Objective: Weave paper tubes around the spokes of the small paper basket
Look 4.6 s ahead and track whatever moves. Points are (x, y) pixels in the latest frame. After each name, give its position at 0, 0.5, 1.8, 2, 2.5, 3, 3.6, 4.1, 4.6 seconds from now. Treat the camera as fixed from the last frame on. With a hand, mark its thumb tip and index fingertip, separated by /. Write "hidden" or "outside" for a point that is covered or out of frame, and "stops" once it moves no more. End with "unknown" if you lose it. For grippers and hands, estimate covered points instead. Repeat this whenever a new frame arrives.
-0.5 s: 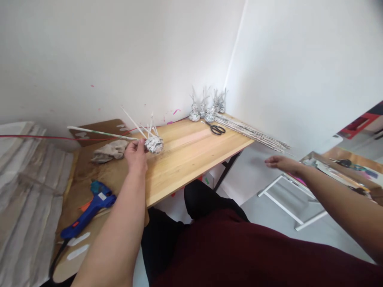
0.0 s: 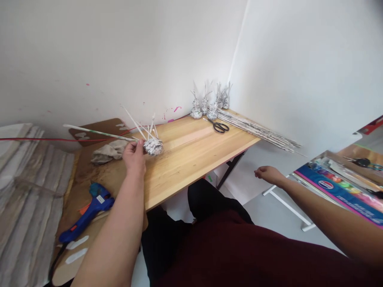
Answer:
small woven paper basket with long spokes: (153, 146) (156, 148) (161, 150) (161, 151) (156, 148) stops
left hand: (142, 139)/(140, 145) (146, 141)/(144, 146) (154, 142)/(155, 146) (154, 143)/(155, 146) (151, 142)/(152, 143) stops
right hand: (255, 172)/(256, 177) (240, 178)/(243, 181) unknown

